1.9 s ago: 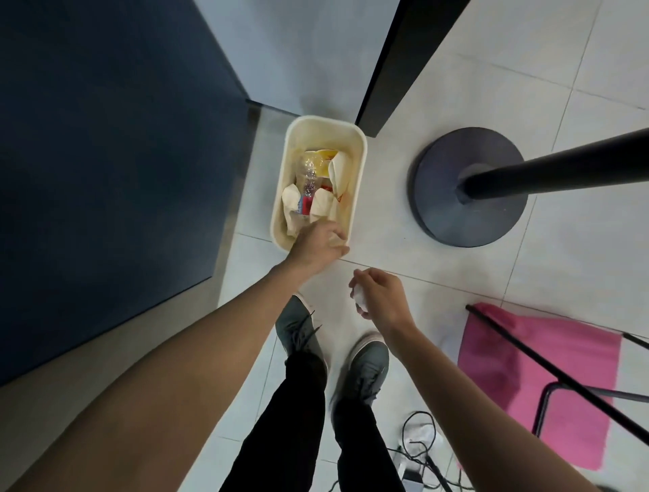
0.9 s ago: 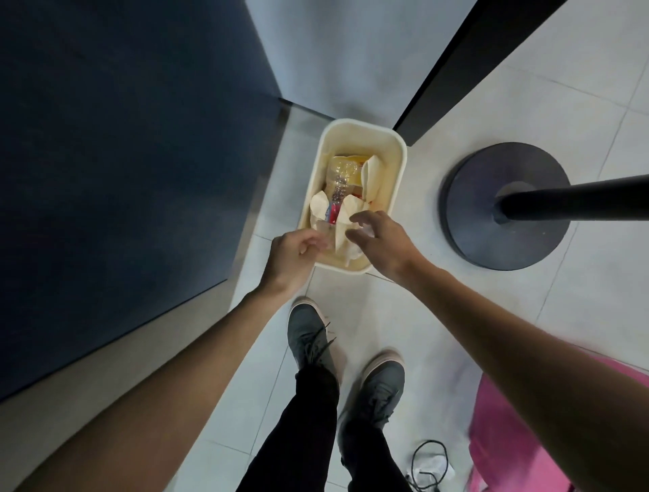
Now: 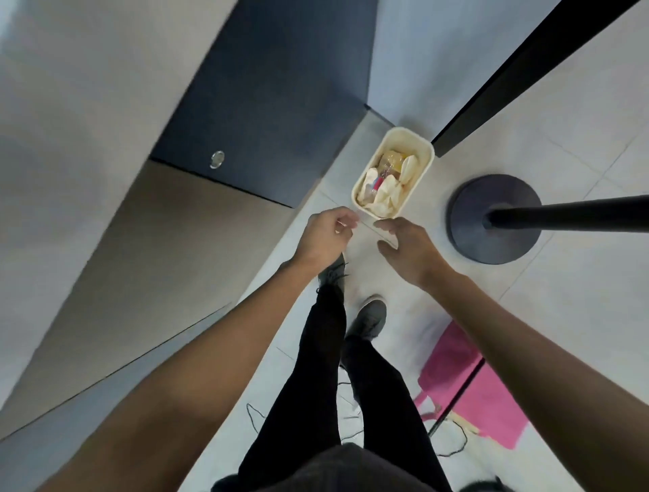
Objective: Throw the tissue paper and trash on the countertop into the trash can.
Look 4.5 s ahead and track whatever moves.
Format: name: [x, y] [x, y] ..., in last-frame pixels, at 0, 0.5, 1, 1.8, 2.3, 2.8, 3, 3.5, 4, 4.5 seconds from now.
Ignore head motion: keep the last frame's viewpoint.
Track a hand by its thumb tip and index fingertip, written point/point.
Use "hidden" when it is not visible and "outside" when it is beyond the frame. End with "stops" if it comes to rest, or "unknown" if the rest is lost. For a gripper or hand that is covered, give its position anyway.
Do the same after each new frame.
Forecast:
flattened white paper cup: hidden outside outside outside outside outside outside outside [341, 270] [380, 180]
flattened white paper cup: hidden outside outside outside outside outside outside [231, 414] [510, 298] [458, 189]
left hand: [342, 235]/[359, 227] [154, 382]/[183, 373] outside outside outside outside outside outside [331, 273]/[302, 279] [378, 170]/[360, 173]
right hand: [381, 243]/[376, 224] [217, 385]/[201, 369] outside outside outside outside outside [223, 445]/[243, 404] [534, 301]/[564, 333] [475, 199]/[472, 201]

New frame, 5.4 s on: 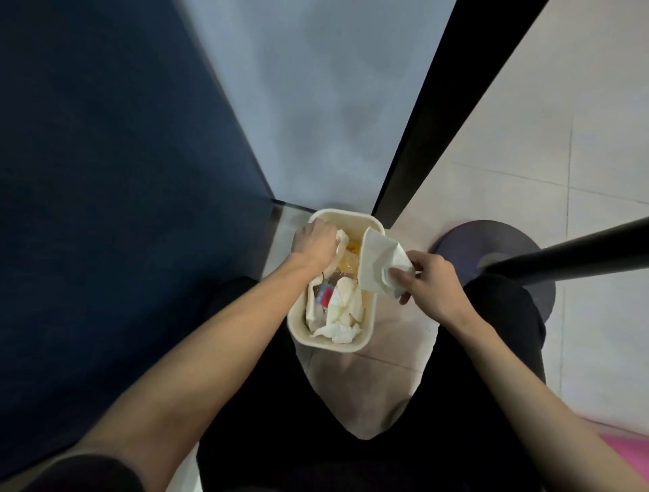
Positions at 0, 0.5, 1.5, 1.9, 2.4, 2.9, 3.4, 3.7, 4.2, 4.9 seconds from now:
flattened white paper cup: [336, 250] [339, 255] [314, 281] [314, 281] hidden hidden hidden hidden hidden hidden
flattened white paper cup: [382, 264] [383, 257] [327, 266] [321, 277] stops
left hand: [329, 235]/[325, 236] [333, 235]/[331, 241] [298, 261]/[306, 246] [299, 260]/[297, 250] [316, 265]/[324, 252] outside unknown
right hand: [395, 269]/[394, 275] [396, 273]/[390, 266] [330, 270]/[316, 270] [336, 267]/[315, 252] [357, 264]/[350, 253] unknown

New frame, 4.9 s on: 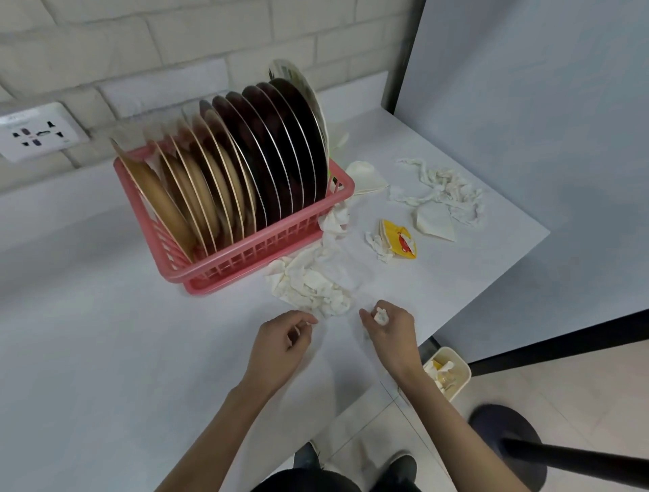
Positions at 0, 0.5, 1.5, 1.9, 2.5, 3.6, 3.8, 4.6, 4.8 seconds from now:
crumpled white tissue: [379, 317] [383, 314] [456, 360] [489, 381] hidden [469, 381] [461, 373] [435, 362] [435, 362]
crumpled white tissue: [335, 301] [338, 309] [309, 322] [440, 354] hidden [453, 386] [445, 387] [436, 400] [436, 400]
left hand: [306, 327]/[317, 325] [341, 318]/[339, 310] [334, 317]/[316, 332] [459, 352]/[451, 362] [538, 365]/[545, 403] [455, 387]/[458, 389] [444, 387]/[446, 387] [437, 379]/[440, 381] [437, 385]/[441, 387]
right hand: [364, 311]/[374, 329] [367, 299]/[382, 335] [374, 316]/[398, 354] [480, 357]/[494, 405] [551, 389]/[566, 428] [474, 386]/[468, 378] [464, 381]/[459, 375] [453, 375]/[447, 368] [456, 385]/[449, 380]

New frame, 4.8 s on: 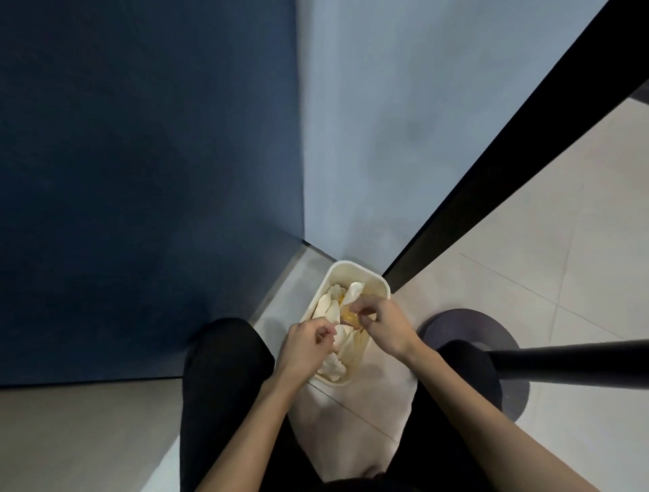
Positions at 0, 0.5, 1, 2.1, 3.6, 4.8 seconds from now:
left hand: [332, 336]/[339, 336] [357, 393]/[393, 386] unknown
right hand: [366, 320]/[350, 316] [505, 388]/[456, 370] unknown

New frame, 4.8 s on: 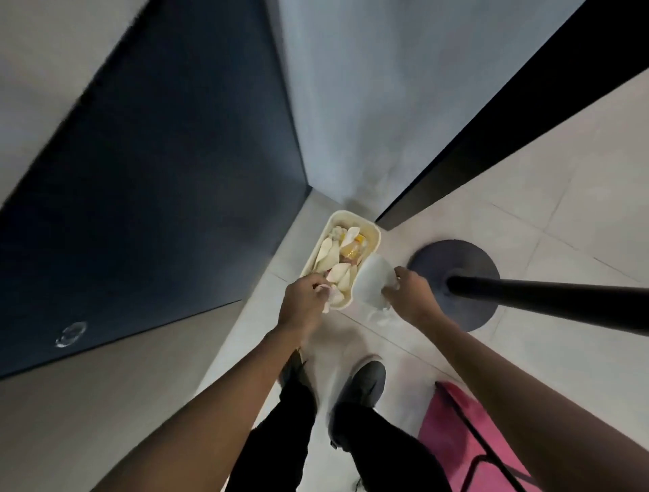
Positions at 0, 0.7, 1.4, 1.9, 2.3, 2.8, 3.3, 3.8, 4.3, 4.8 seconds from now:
crumpled white tissue: [332, 294] [311, 281] [311, 281] [311, 281] [311, 281] hidden hidden hidden hidden hidden
thin white tissue sheet: [375, 283] [331, 244] [343, 242] [343, 231] stops
left hand: [324, 289]/[332, 290] [321, 244]/[319, 247] [327, 235]/[328, 227] [326, 239]/[328, 234] [305, 237]/[316, 231] [241, 301]/[268, 297] unknown
right hand: [388, 288]/[392, 284] [341, 254]/[334, 234] [346, 256]/[326, 252] [346, 246]/[321, 236] [344, 244]/[331, 239] [321, 301]/[303, 303] unknown

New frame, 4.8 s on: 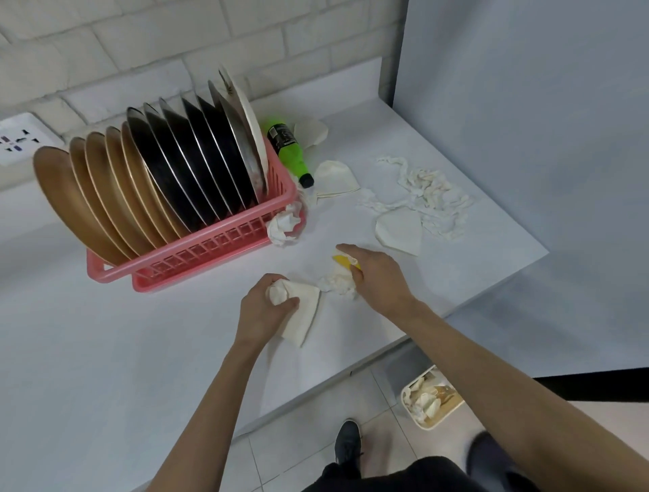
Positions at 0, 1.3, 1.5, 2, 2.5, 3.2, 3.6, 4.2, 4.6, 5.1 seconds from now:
flattened white paper cup: [297, 309] [460, 426] [440, 426] [433, 397] [424, 389] [418, 391] [420, 391] [420, 391] [420, 391] hidden
flattened yellow paper cup: [346, 262] [512, 469] [498, 456] [465, 436] [446, 407] [435, 411] [445, 404] [445, 404] [445, 404] hidden
small crumpled white tissue: [338, 285] [353, 290] stops
left hand: [299, 301]/[288, 286] [452, 412]/[454, 412] [436, 417]/[435, 414] [426, 393]/[426, 389] [420, 402]/[427, 389] [419, 411]/[416, 391] [424, 407]/[428, 403] [417, 449]/[423, 450] [418, 486]/[433, 489] [338, 358]/[358, 360]
right hand: [356, 268]/[339, 245] [525, 461]/[529, 477] [512, 449]/[513, 469] [472, 438]/[471, 439] [450, 410]/[449, 400] [434, 411]/[441, 395] [441, 407]/[445, 393] [456, 458]/[446, 455] outside [392, 343]/[379, 323]

